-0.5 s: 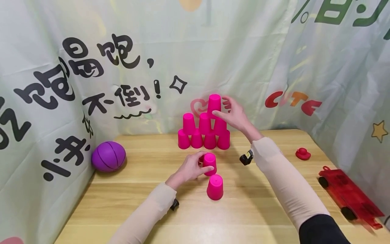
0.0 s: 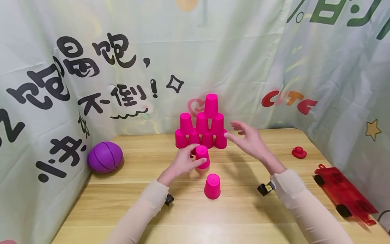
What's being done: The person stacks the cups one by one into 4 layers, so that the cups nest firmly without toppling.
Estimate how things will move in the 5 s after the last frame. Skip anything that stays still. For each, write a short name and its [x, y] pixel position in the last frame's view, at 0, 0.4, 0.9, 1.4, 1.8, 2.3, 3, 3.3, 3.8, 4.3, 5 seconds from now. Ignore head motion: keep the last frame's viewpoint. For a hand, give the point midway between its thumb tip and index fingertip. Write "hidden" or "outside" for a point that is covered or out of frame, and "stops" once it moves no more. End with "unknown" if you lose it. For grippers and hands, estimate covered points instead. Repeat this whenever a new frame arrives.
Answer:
pink plastic cup: [202, 157] [192, 134] [191, 117] [191, 109] [193, 106] stops
pink plastic cup: [212, 186] [212, 186] [212, 186] [213, 187] [213, 187] [212, 187] [213, 187] [212, 187] [213, 187] [213, 187] [214, 163]
left hand: [208, 154] [197, 131] [196, 113] [197, 105] [197, 102] [198, 103] [197, 103] [187, 97] [180, 126] [182, 130] [181, 130]
right hand: [230, 129] [220, 161] [212, 179] [212, 186] [212, 186] [212, 186] [212, 186] [212, 185] [212, 185] [212, 186] [215, 165]

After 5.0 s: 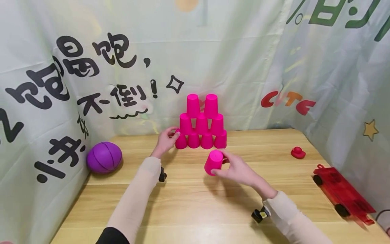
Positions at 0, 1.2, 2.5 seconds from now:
pink plastic cup: [214, 163] [208, 93] [202, 84]
right hand: [215, 165] [208, 94] [203, 85]

